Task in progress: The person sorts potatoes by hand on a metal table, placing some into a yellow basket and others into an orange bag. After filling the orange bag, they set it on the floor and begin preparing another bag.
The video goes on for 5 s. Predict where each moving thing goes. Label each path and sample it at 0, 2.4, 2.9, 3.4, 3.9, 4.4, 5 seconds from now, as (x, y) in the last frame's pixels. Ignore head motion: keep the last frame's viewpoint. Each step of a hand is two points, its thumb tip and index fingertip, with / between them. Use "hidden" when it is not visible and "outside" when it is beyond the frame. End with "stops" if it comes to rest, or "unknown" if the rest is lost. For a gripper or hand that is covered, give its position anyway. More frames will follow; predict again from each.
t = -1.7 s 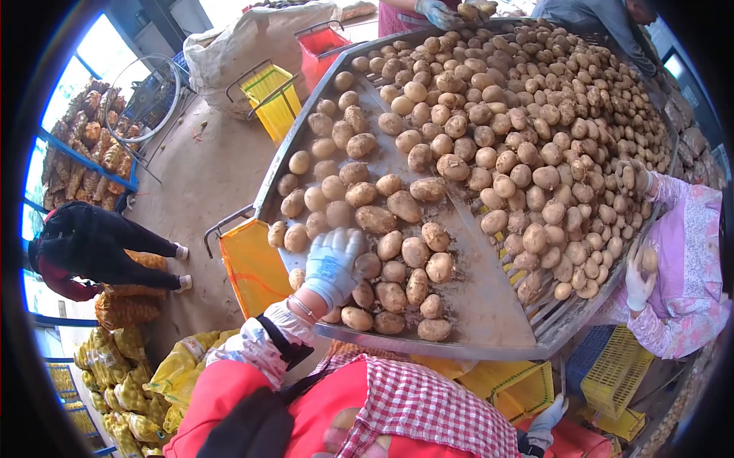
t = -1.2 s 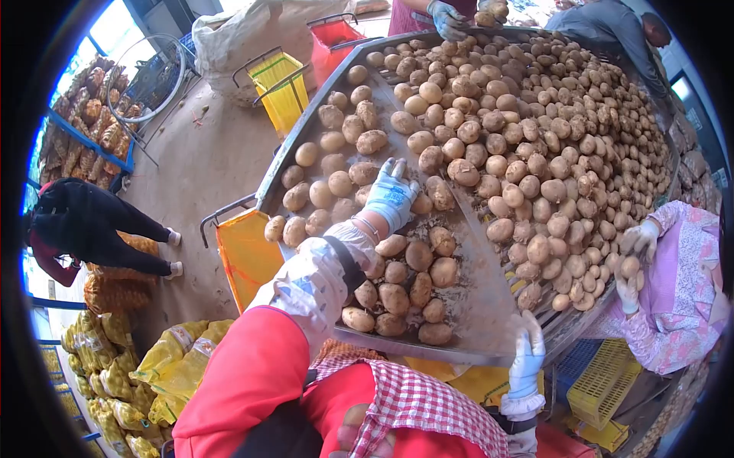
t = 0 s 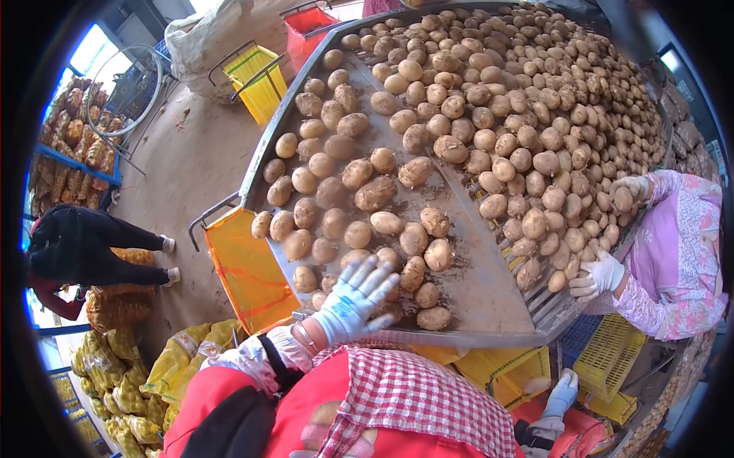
round brown potato: hidden hidden hidden hidden (510, 282) (504, 305) hidden

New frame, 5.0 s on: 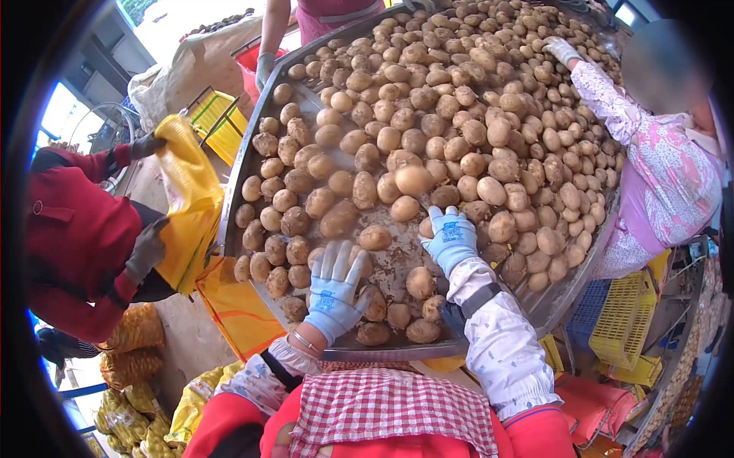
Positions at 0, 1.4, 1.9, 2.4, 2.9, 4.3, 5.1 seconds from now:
round tan potato: (431, 227) (547, 356) hidden hidden hidden hidden hidden
left hand: (365, 289)/(359, 250) (401, 232)/(401, 214) (357, 294)/(356, 255) (382, 318)/(380, 274) (363, 331)/(363, 289) (367, 271)/(373, 247) (308, 228)/(317, 218)
right hand: (422, 238)/(433, 211) (563, 343)/(552, 336) (531, 243)/(552, 221) (478, 282)/(489, 262) (454, 312)/(472, 285) (460, 256)/(469, 230) (408, 235)/(409, 236)

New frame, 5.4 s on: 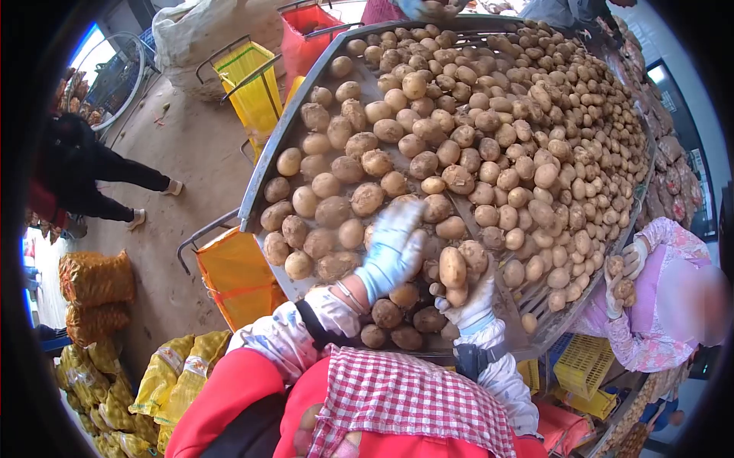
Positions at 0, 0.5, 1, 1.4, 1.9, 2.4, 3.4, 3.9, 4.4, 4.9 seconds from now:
handful of potatoes: (460, 269) (490, 268) (458, 270) (479, 279) (487, 295) (475, 298) (537, 404) (534, 442) hidden hidden
left hand: (420, 241)/(420, 208) (384, 224)/(386, 196) (372, 195)/(366, 159) (327, 217)/(321, 192) (320, 228)/(332, 201) (343, 221)/(335, 199) (434, 296)/(453, 270) (435, 290)/(450, 264) (433, 303)/(452, 277) (417, 275)/(424, 238)
right hand: (495, 252)/(450, 248) (524, 263)/(488, 252) (440, 279)/(465, 259) (482, 271)/(485, 256) (519, 271)/(475, 272) (513, 285)/(471, 279) (555, 409)/(546, 388) (542, 443)/(539, 436) (593, 424)/(582, 418) (513, 419)/(503, 424)

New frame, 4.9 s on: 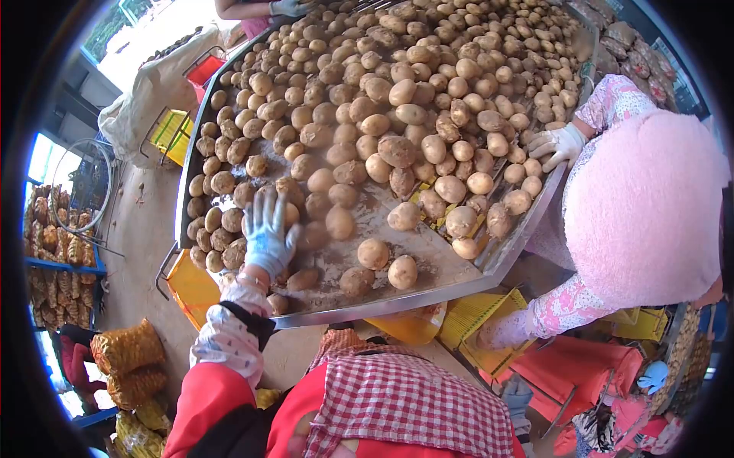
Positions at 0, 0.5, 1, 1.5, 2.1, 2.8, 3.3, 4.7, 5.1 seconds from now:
muddy brown potato: (403, 271) (403, 271) (403, 271) (403, 271) (399, 255) (396, 267) (410, 261) hidden hidden
left hand: (299, 233)/(285, 196) (272, 230)/(271, 211) (310, 247)/(298, 211) (300, 216)/(286, 186) (396, 251)/(396, 203) (393, 290)/(371, 224) (375, 272)/(395, 264) (229, 269)/(222, 244) (224, 238)/(222, 220)
right hand: (516, 377)/(507, 386) (448, 219)/(471, 195) (439, 262)/(452, 239) (428, 243)/(445, 218) (398, 265)/(414, 231) (389, 267)/(394, 234) (388, 276)/(405, 236) (299, 265)/(300, 242) (272, 233)/(262, 206)

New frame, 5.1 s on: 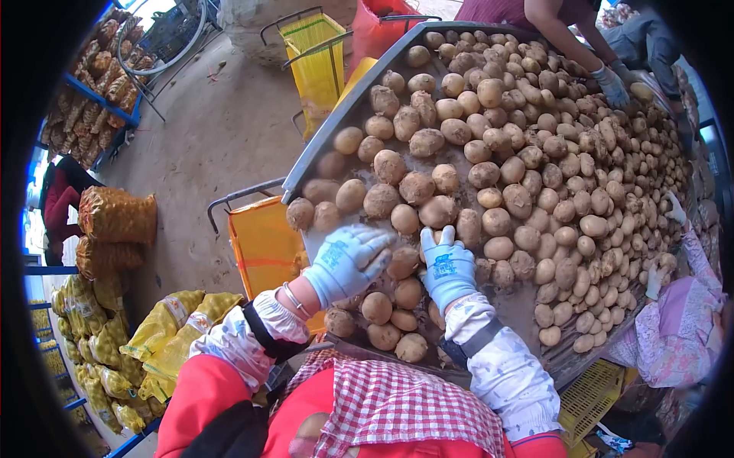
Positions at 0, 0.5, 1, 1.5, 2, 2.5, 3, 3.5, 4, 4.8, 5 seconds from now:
smooth yellowish potato: (438, 238) (490, 251) (495, 252) (490, 224) hidden hidden hidden hidden hidden hidden hidden
pale oval potato: hidden hidden hidden hidden (513, 166) (514, 181) (560, 237) (538, 293) hidden hidden hidden
left hand: (388, 258)/(394, 233) (430, 242)/(426, 230) (451, 225)/(458, 208) (424, 185)/(436, 146) (465, 131)/(462, 102) (438, 171)/(429, 166) (454, 115)/(442, 101) (412, 246)/(424, 206) (422, 323)/(438, 281) (391, 323)/(399, 280) (348, 306)/(347, 265)
right hand: (424, 268)/(430, 233) (526, 239)/(483, 229) (480, 263)/(493, 242) (487, 233)/(509, 207) (504, 175)/(519, 151) (509, 181)/(519, 169) (587, 230)/(565, 213) (534, 290)/(547, 271) (452, 352)/(481, 320) (423, 305)/(434, 275) (480, 248)/(497, 226)

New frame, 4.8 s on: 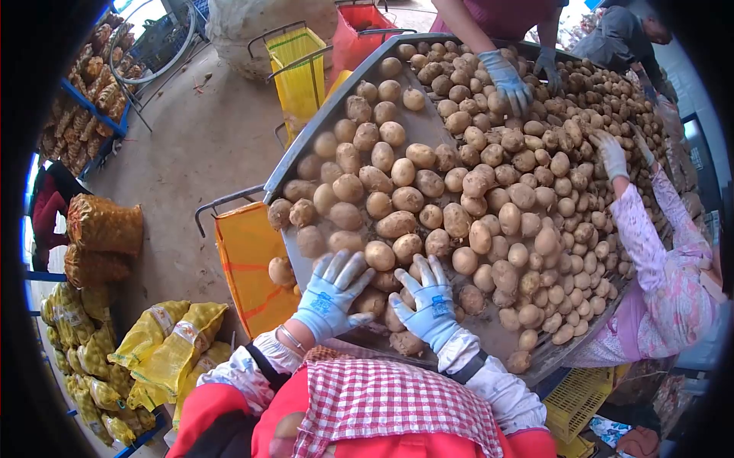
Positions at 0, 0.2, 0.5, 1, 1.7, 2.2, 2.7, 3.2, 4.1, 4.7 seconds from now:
large rough potato: hidden hidden (467, 203) (476, 287) (459, 313) (479, 314) (499, 324) (480, 331) (471, 343) hidden
left hand: (366, 313)/(372, 271) (326, 298)/(323, 259) (373, 308)/(378, 267) (346, 275)/(359, 246) (343, 251)/(365, 260) (367, 309)/(376, 272) (392, 308)/(404, 272) (471, 350)/(494, 303) (478, 320)/(491, 306) (426, 310)/(434, 287)
right hand: (396, 295)/(404, 266) (447, 239)/(462, 218) (438, 227)/(459, 209) (499, 270)/(465, 272) (499, 293)/(456, 287) (495, 309)/(475, 293) (513, 317)/(488, 317) (490, 315)/(467, 303) (494, 322)/(470, 313) (535, 407)/(534, 402)

